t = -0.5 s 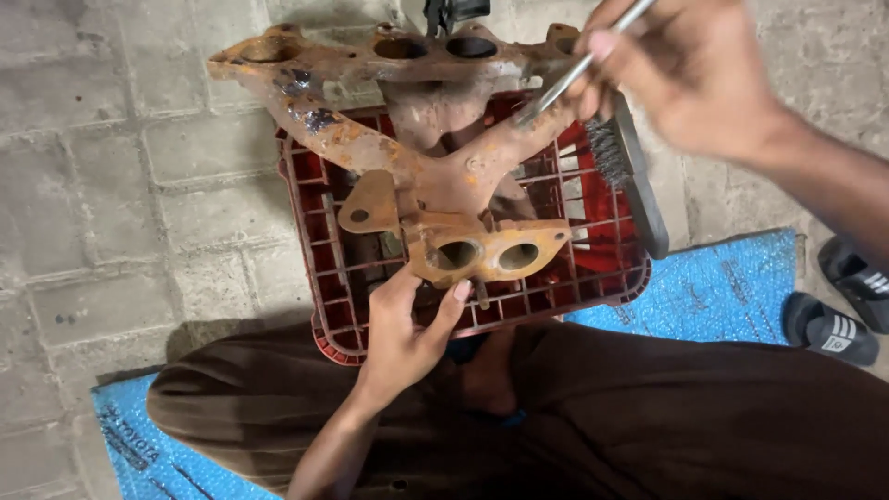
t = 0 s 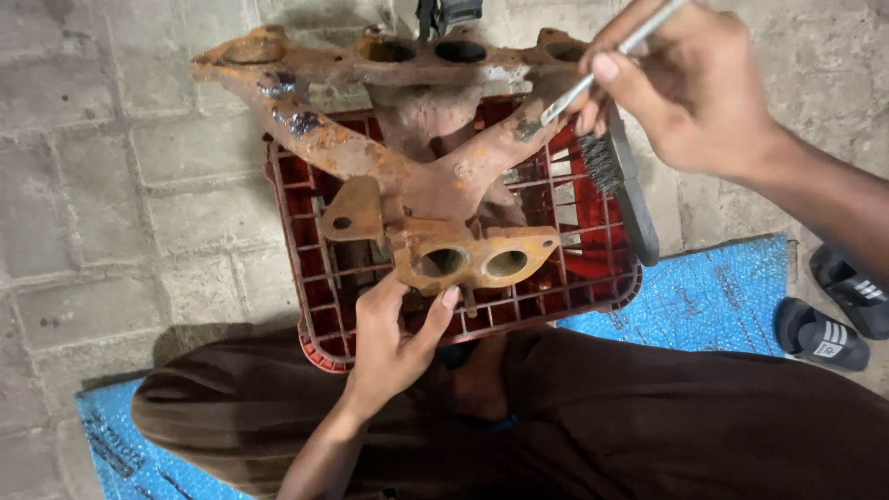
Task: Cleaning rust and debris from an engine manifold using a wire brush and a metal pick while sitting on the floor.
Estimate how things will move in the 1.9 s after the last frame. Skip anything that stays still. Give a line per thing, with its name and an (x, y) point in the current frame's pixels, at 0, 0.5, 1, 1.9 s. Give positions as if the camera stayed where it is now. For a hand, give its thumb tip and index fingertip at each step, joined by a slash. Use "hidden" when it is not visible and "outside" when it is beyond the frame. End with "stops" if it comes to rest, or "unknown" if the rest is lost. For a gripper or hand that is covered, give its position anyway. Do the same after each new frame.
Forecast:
thin metal pick: (606, 65) (633, 51) (639, 100) (644, 116)
right hand: (609, 42)/(601, 46) (575, 71)/(576, 72) (573, 100)/(574, 109) (581, 102)/(582, 112)

